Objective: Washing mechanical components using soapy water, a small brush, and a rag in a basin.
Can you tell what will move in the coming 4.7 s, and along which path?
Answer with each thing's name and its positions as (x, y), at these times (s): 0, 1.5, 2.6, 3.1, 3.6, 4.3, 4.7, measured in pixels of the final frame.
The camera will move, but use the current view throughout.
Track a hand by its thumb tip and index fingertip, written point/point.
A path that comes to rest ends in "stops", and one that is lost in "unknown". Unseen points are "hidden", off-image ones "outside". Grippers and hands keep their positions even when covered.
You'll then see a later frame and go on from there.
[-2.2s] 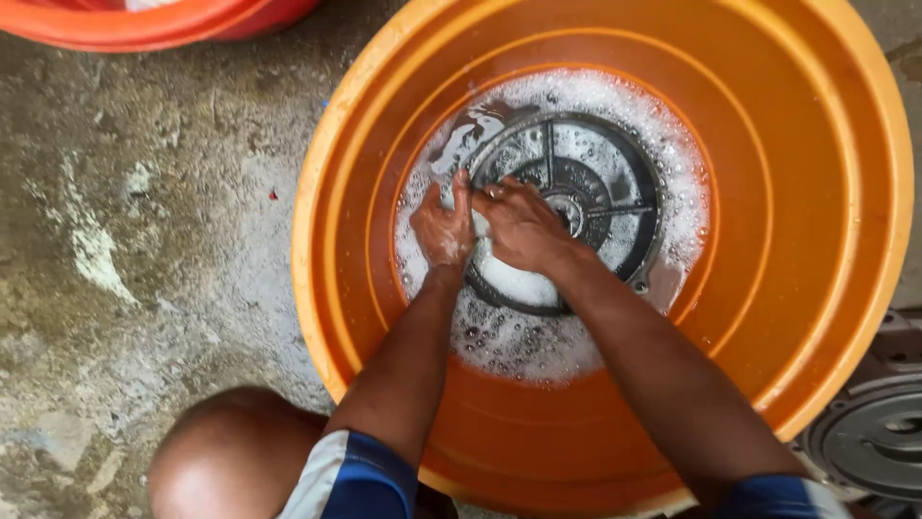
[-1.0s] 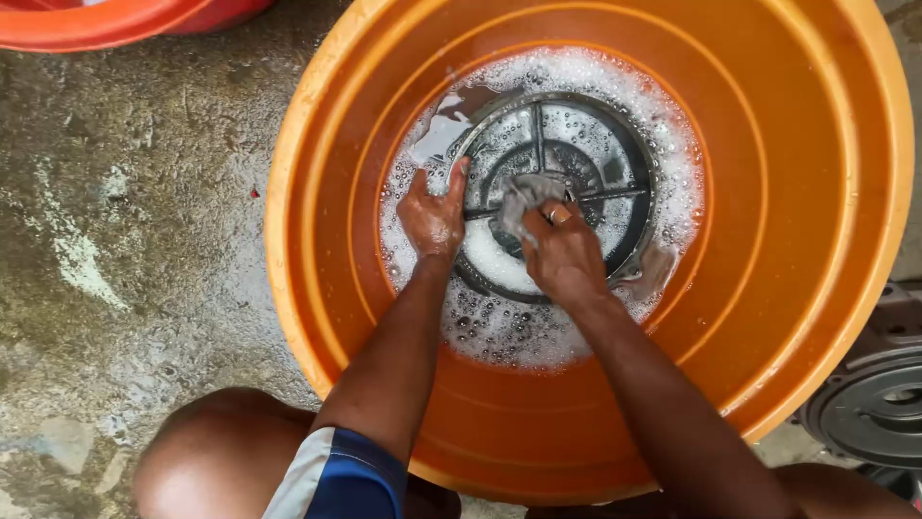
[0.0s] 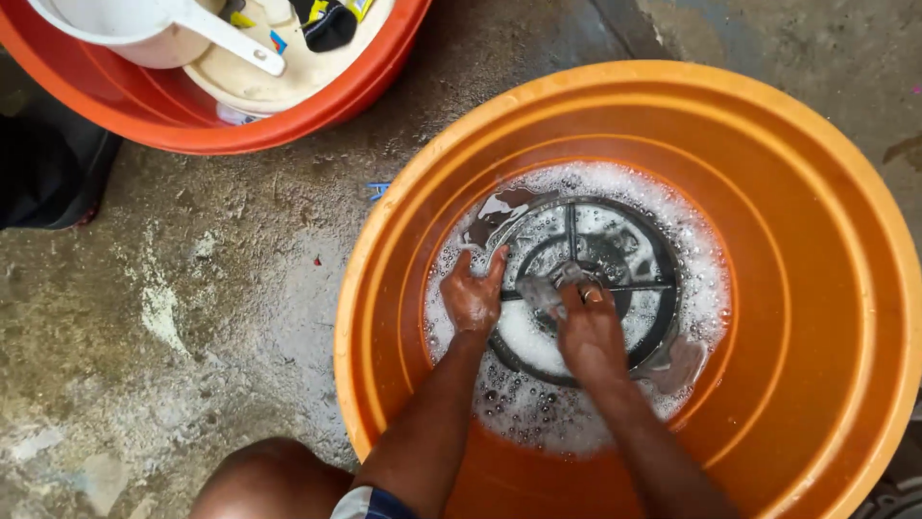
small grey rag: (547, 288) (565, 299) (590, 331) (592, 339) (573, 321) (581, 302) (591, 250)
left hand: (507, 256)/(478, 263) (513, 260)/(485, 270) (513, 261)/(486, 282) (518, 260)/(486, 268) (517, 260)/(487, 272) (516, 263)/(480, 270) (511, 258)/(477, 264)
right hand: (554, 318)/(563, 301) (575, 324)/(583, 302) (602, 318)/(592, 319) (593, 319)/(580, 329) (597, 338)/(592, 312) (594, 316)/(600, 302) (587, 274)/(594, 275)

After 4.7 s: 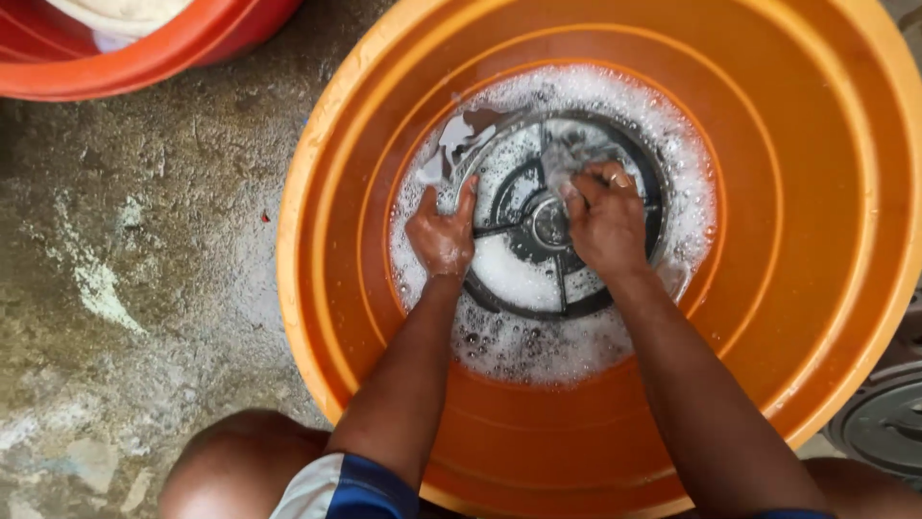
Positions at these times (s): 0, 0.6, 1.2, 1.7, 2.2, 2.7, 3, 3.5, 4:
small grey rag: (568, 160) (571, 171) (577, 148) (601, 156) (599, 159) (586, 155) (594, 144) (592, 136) (595, 153)
left hand: (480, 177)/(444, 188) (485, 180)/(461, 206) (495, 180)/(465, 196) (491, 179)/(459, 192) (491, 177)/(461, 187) (496, 180)/(461, 185) (499, 180)/(467, 189) (499, 181)/(464, 199) (496, 184)/(461, 192)
right hand: (564, 188)/(572, 189) (581, 184)/(578, 178) (550, 165)/(575, 148) (606, 205)/(600, 175) (594, 182)/(608, 165) (583, 181)/(583, 162) (585, 185)/(585, 154) stops

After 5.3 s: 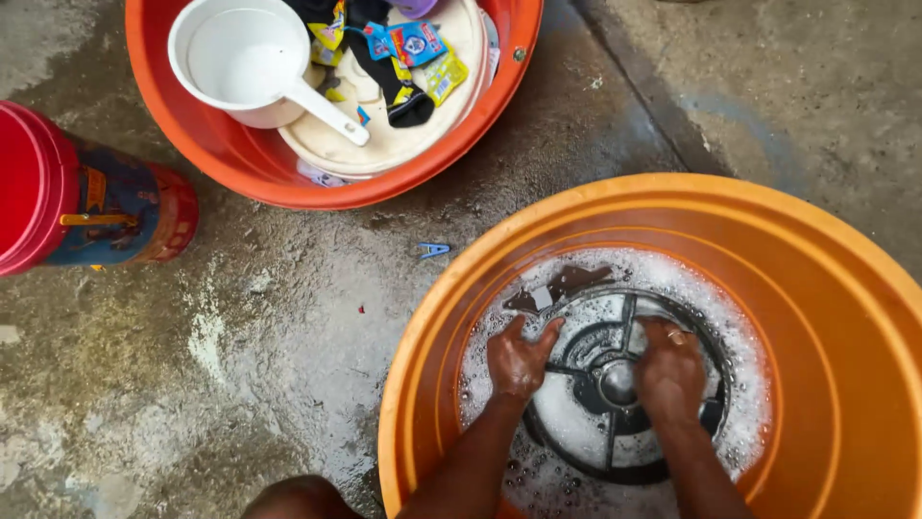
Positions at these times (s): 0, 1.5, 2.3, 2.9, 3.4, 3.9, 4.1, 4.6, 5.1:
round ribbed metal housing: (619, 382) (618, 383) (613, 389) (621, 384) (621, 390) (624, 397) (621, 395) (624, 399) (625, 403)
small grey rag: (644, 332) (654, 327) (649, 313) (673, 342) (625, 296) (581, 312) (674, 321) (665, 322) (576, 314)
left hand: (568, 322)/(530, 318) (557, 327)/(525, 328) (554, 326)/(517, 321) (569, 323)/(530, 319) (564, 334)/(529, 324) (562, 335)/(532, 322) (567, 337)/(535, 327) (545, 322)/(538, 343) (530, 323)/(529, 317)
right hand: (651, 350)/(638, 325) (661, 370)/(655, 333) (667, 357)/(641, 320) (674, 378)/(658, 341) (634, 290)/(638, 285) (601, 307)/(594, 295) (664, 325)/(668, 300) (648, 314)/(662, 304) (587, 327)/(587, 315)

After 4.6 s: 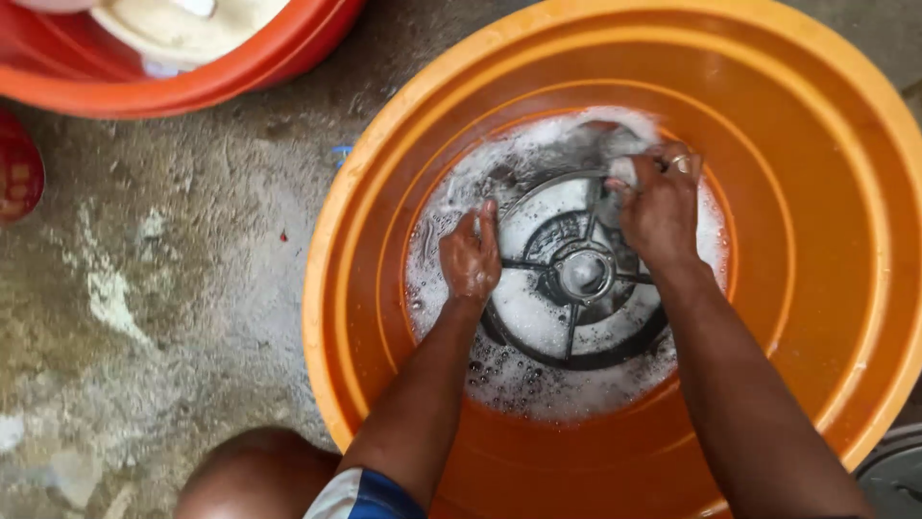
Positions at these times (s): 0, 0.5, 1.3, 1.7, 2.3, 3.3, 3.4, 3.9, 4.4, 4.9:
round ribbed metal housing: (582, 270) (584, 273) (592, 275) (588, 268) (591, 275) (586, 259) (587, 260) (581, 258) (593, 250) (585, 248)
small grey rag: (619, 180) (525, 188) (522, 205) (563, 167) (501, 225) (497, 204) (480, 239) (454, 250) (462, 222) (471, 210)
left hand: (491, 203)/(489, 229) (475, 207)/(475, 203) (479, 203)/(478, 200) (472, 196)/(478, 191) (467, 209)/(478, 211) (423, 198)/(458, 194) (424, 196)/(456, 192) (424, 194)/(443, 194) (452, 195)/(449, 182) (428, 194)/(454, 188)
right hand: (601, 175)/(616, 160) (537, 201)/(536, 188) (546, 207)/(529, 196) (567, 176)/(562, 167) (522, 225)/(509, 225) (503, 207)/(494, 201) (497, 236)/(480, 241) (461, 255)/(454, 237) (455, 242)/(453, 230) (465, 231)/(481, 192)

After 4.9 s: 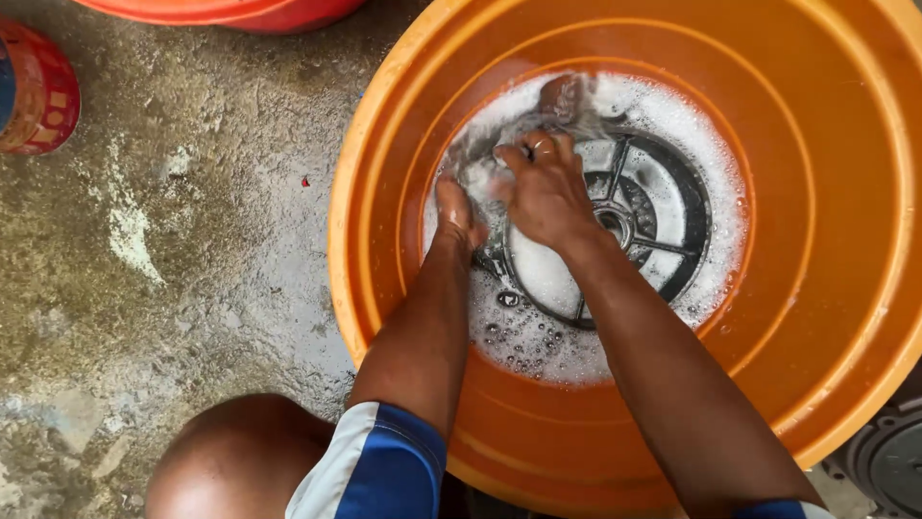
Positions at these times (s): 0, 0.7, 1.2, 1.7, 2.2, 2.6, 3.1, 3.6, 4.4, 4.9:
round ribbed metal housing: (604, 226) (606, 234) (600, 236) (611, 235) (619, 229) (611, 234) (619, 224) (625, 230) (614, 237) (617, 239)
small grey rag: (497, 170) (492, 220) (479, 228) (484, 217) (495, 239) (509, 242) (505, 209) (503, 219) (526, 298) (628, 317)
left hand: (452, 163)/(478, 161) (456, 161)/(481, 160) (461, 156)/(478, 156) (468, 141)/(478, 143) (513, 130)/(509, 130) (543, 149)/(521, 146) (486, 116)/(521, 129) (507, 122)/(552, 139) (551, 186)/(524, 176) (559, 183)/(533, 188)
right hand: (491, 191)/(508, 153) (496, 219)/(484, 214) (483, 250)/(486, 243) (490, 250)/(491, 242) (499, 264)/(504, 259) (499, 274)/(496, 271) (505, 208)/(501, 200) (504, 239)/(507, 227) (537, 320)/(521, 314) (637, 347)/(634, 335)

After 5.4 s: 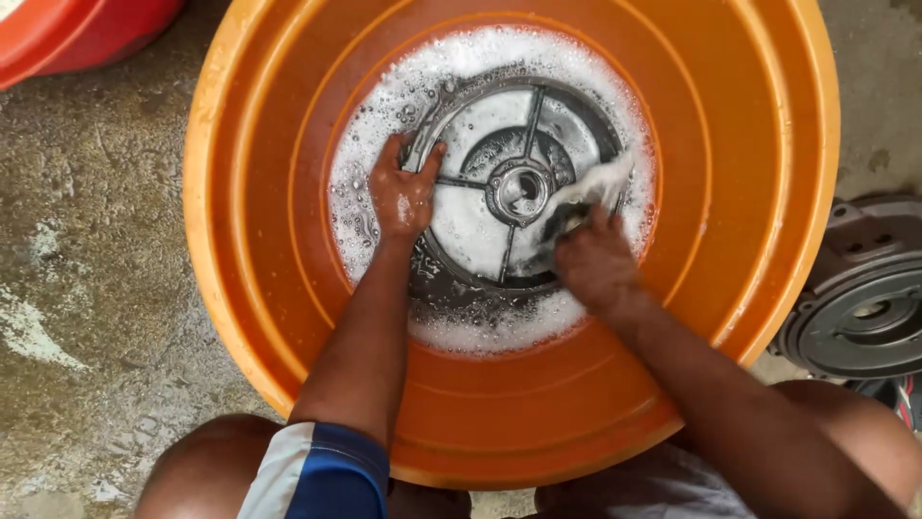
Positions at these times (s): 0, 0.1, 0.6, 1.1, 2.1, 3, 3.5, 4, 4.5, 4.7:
small grey rag: (568, 219) (552, 237) (565, 230) (519, 247) (550, 223) (514, 265) (575, 233) (503, 268) (520, 262) (571, 199)
left hand: (448, 142)/(424, 149) (451, 140)/(426, 150) (445, 140)/(422, 157) (450, 134)/(419, 162) (448, 139)/(420, 163) (438, 141)/(413, 161) (445, 139)/(419, 162) (452, 138)/(422, 163) (444, 141)/(411, 165) (449, 143)/(415, 166)
right hand: (565, 258)/(571, 260) (544, 267)/(550, 267) (549, 241)/(578, 225) (523, 269)/(540, 239) (552, 224)/(559, 212) (515, 289)/(520, 279) (536, 276)/(564, 244) (506, 270)/(506, 272) (501, 286)/(516, 253) (559, 213)/(552, 209)

